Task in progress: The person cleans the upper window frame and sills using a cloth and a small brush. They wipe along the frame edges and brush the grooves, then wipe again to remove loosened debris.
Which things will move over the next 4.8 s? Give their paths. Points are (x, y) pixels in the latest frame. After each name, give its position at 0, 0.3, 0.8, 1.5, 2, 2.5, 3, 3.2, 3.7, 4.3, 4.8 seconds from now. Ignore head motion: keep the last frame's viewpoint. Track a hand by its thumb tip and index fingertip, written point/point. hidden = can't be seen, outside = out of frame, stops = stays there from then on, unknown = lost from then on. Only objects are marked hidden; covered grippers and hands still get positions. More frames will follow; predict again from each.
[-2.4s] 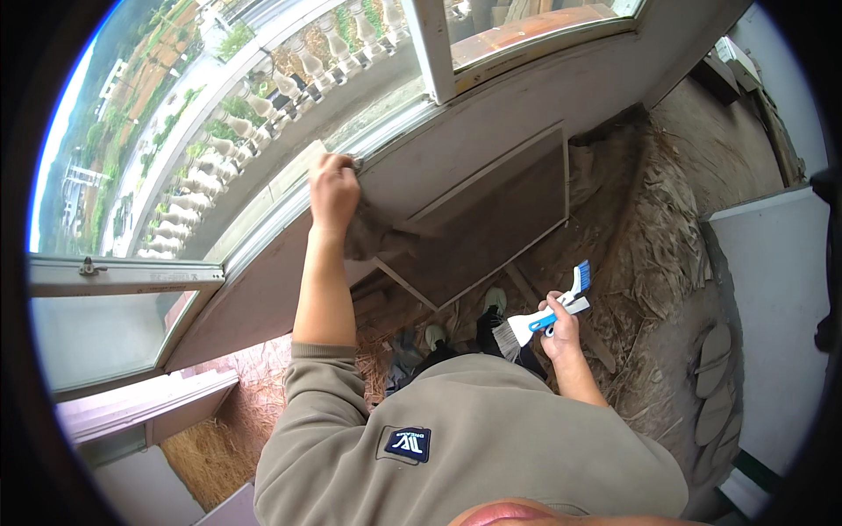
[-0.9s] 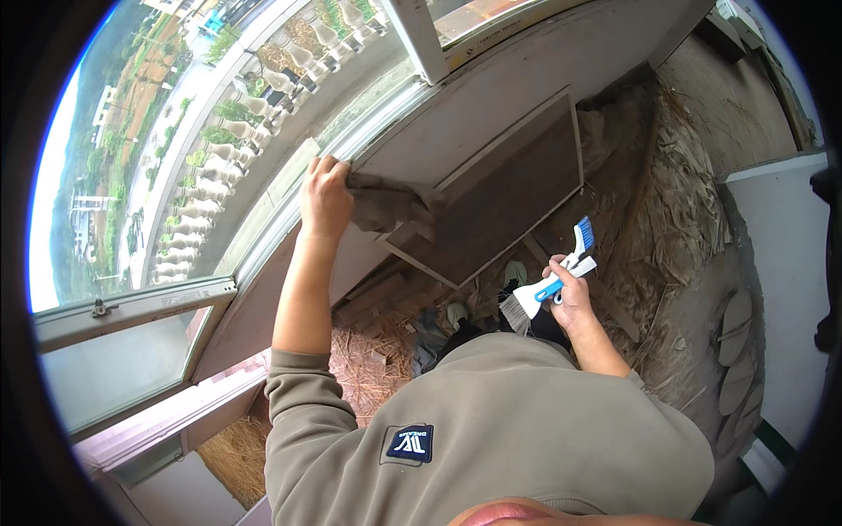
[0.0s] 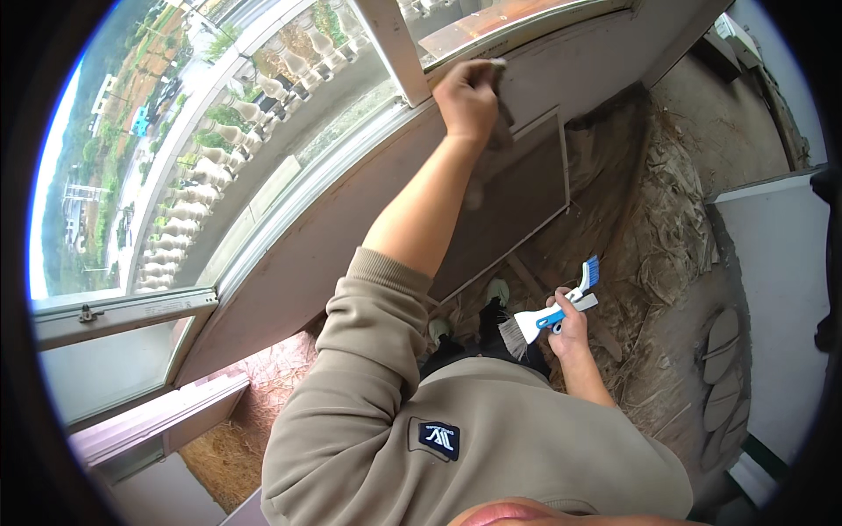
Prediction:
gray-brown cloth: (495, 131) (490, 146) (373, 260) (421, 180) (428, 175) (442, 182) (365, 209) (320, 257) (261, 361) (297, 286) (277, 347)
small white brush with blue bristles: (587, 279) (582, 276) (564, 276) (568, 264) (571, 267) (574, 269) (544, 257) (532, 259) (514, 262) (489, 263) (511, 257)
wide blue-handled brush with metal scraper: (537, 323) (531, 323) (514, 329) (520, 315) (523, 315) (526, 318) (508, 318) (498, 320) (487, 327) (469, 330) (481, 321)
left hand: (483, 66)/(484, 63) (447, 138)/(444, 130) (373, 143)/(372, 136) (395, 117)/(403, 114) (399, 111)/(409, 102) (412, 117)/(412, 102) (314, 208)/(312, 188) (266, 264)/(260, 249) (286, 242)/(282, 219) (257, 269)/(258, 263) (239, 334)/(238, 327)
right hand: (559, 293)/(560, 290) (553, 292)/(554, 288) (534, 299)/(536, 294) (540, 284)/(542, 281) (542, 284)/(544, 281) (545, 288)/(546, 284) (518, 282)/(520, 278) (507, 284)/(508, 280) (492, 290)/(494, 286) (472, 293)/(473, 287) (488, 285)/(489, 279)

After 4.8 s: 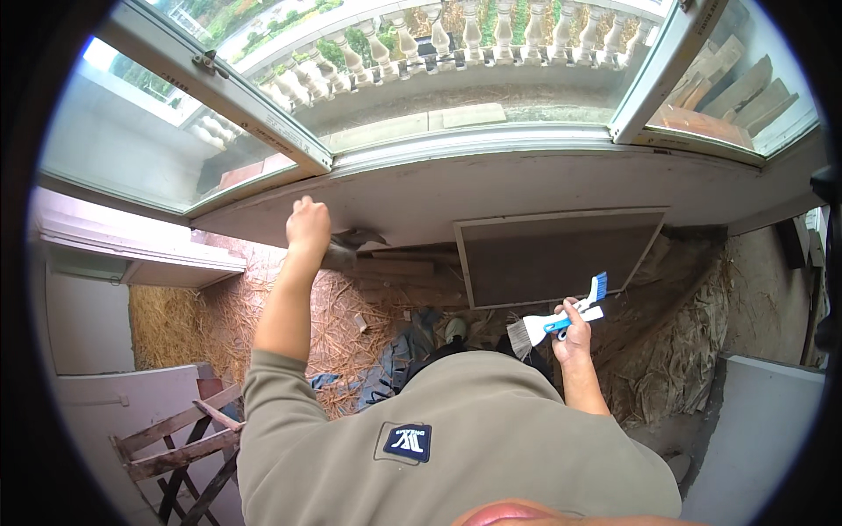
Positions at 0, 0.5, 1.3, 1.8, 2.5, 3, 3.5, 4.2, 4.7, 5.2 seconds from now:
gray-brown cloth: (347, 246) (398, 230) (433, 205) (488, 256) (485, 293) (432, 271) (457, 268) (498, 285) (509, 282) (511, 283)
small white brush with blue bristles: (596, 289) (595, 290) (553, 221) (495, 220) (316, 246) (383, 247) (333, 166) (330, 163) (337, 157) (315, 165)
wide blue-handled brush with metal scraper: (543, 327) (545, 331) (523, 296) (502, 290) (499, 314) (433, 250) (453, 278) (489, 300) (498, 299) (500, 300)
left hand: (320, 211)/(321, 205) (357, 171)/(355, 166) (433, 204)/(430, 192) (485, 245)/(478, 241) (302, 254)/(296, 250) (392, 300)/(394, 275) (323, 195)/(323, 186) (315, 181)/(316, 177) (321, 169)/(321, 165) (306, 169)/(307, 166)
right hand: (567, 301)/(569, 298) (567, 304)/(568, 300) (540, 258)/(534, 263) (487, 268)/(485, 264) (496, 269)/(496, 284) (467, 223)/(453, 235) (482, 245)/(470, 258) (517, 272)/(504, 284) (526, 272)/(515, 283) (528, 274)/(515, 284)

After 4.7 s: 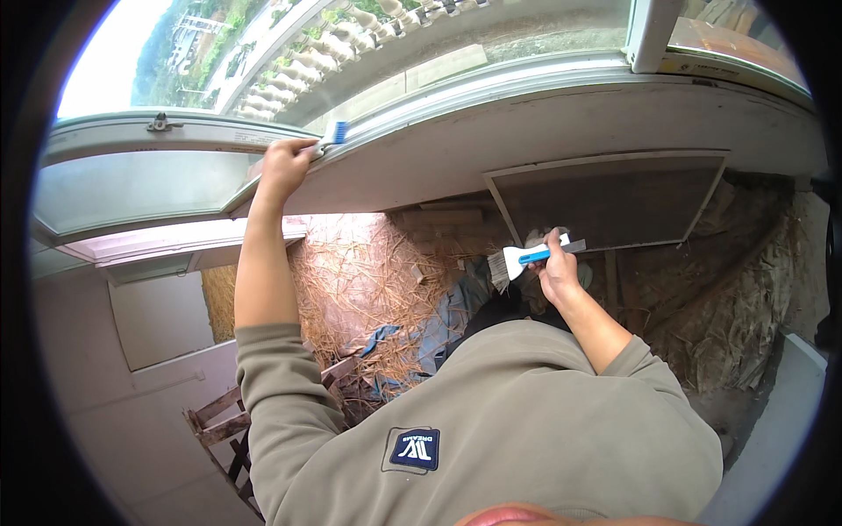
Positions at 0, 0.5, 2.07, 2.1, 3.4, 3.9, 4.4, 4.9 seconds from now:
gray-brown cloth: (535, 241) (538, 242) (579, 258) (580, 258) (586, 272) (590, 267) stops
small white brush with blue bristles: (330, 137) (311, 149) (497, 65) (509, 68) (598, 49) stops
wide blue-handled brush with metal scraper: (524, 260) (526, 261) (566, 270) (567, 270) (574, 285) stops
left hand: (315, 153)/(317, 148) (302, 156)/(305, 152) (474, 86)/(479, 75) (482, 82)/(488, 72) (564, 43)/(571, 46) (560, 43)/(570, 50) (559, 47)/(565, 53) (557, 45)/(576, 47)
right hand: (555, 229)/(543, 242) (557, 231)/(543, 242) (602, 250)/(588, 259) (603, 251)/(590, 259) (615, 277)/(600, 280) (616, 273)/(601, 277) unknown

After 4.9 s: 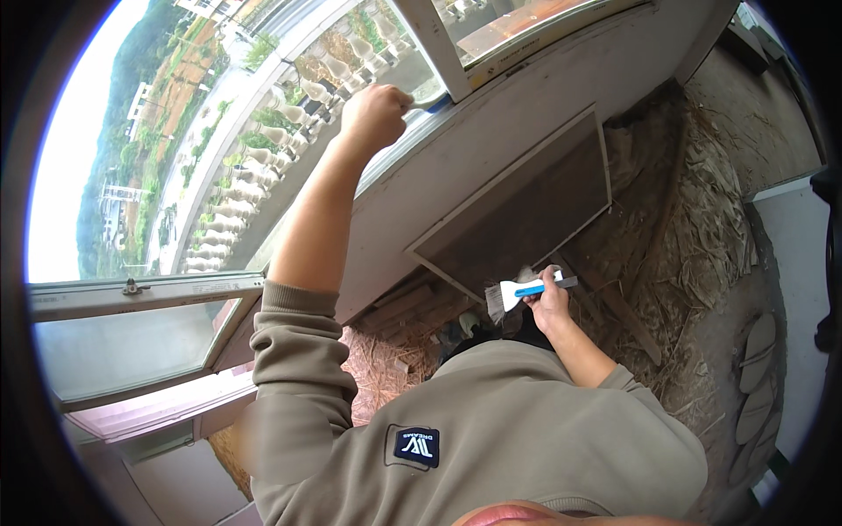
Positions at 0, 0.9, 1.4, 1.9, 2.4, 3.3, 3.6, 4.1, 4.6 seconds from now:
gray-brown cloth: (529, 275) (519, 276) (510, 270) (500, 270) (492, 277) (488, 277) (489, 277) (489, 275) (511, 275)
small white brush with blue bristles: (428, 104) (367, 163) (338, 195) (263, 286) (259, 285) (271, 277) (270, 276) (325, 210) (376, 153)
wide blue-handled brush with metal scraper: (520, 293) (515, 292) (513, 289) (504, 285) (500, 292) (496, 295) (496, 293) (496, 291) (511, 292)
left hand: (395, 117)/(411, 110) (341, 169)/(345, 171) (321, 226)/(327, 218) (272, 299)/(273, 297) (262, 302)/(261, 292) (265, 295)/(267, 287) (268, 286)/(266, 282) (311, 236)/(316, 225) (355, 171)/(362, 162)
right hand: (549, 266)/(540, 277) (544, 263)/(535, 274) (538, 255)/(529, 269) (525, 248)/(518, 263) (516, 253)/(510, 269) (512, 257)/(507, 271) (513, 256)/(507, 270) (514, 254)/(508, 268) (534, 258)/(525, 272)

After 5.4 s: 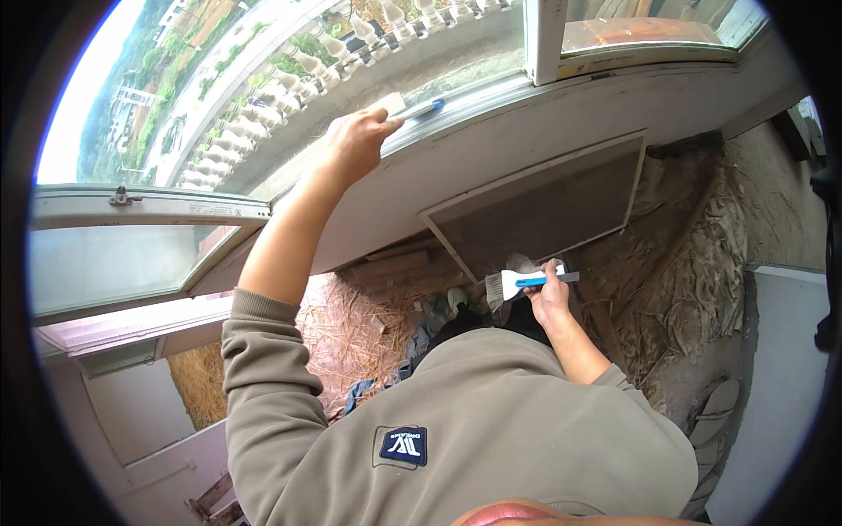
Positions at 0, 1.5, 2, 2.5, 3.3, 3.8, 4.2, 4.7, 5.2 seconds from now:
small white brush with blue bristles: (418, 110) hidden (272, 225) (287, 191) (270, 219) (273, 221) (391, 150) (454, 116) (488, 92)
left hand: (370, 137)/(399, 125) (266, 201)/(269, 199) (260, 208)/(260, 210) (257, 205)/(267, 204) (253, 230)/(257, 233) (264, 236)/(265, 231) (380, 183)/(385, 170) (419, 134)/(434, 121) (441, 90)/(463, 86)

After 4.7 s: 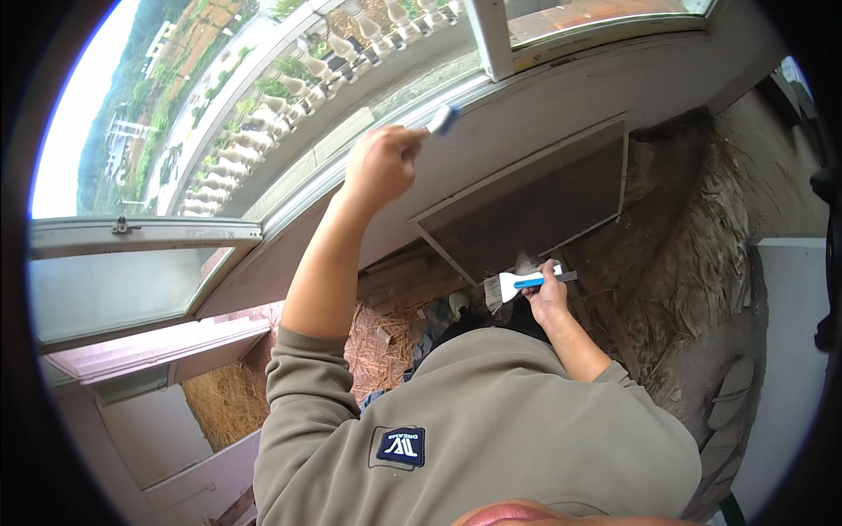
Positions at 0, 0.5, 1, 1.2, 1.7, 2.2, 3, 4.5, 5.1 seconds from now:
small white brush with blue bristles: (439, 122) (470, 95) (380, 140) (284, 215) (468, 84) (465, 84) (461, 84) (428, 91) (450, 96)
left hand: (407, 143)/(420, 129) (424, 98)/(445, 92) (338, 159)/(358, 152) (255, 231)/(263, 226) (423, 102)/(447, 95) (424, 87)/(442, 90) (429, 88)/(438, 90) (407, 91)/(414, 91) (403, 109)/(428, 105)

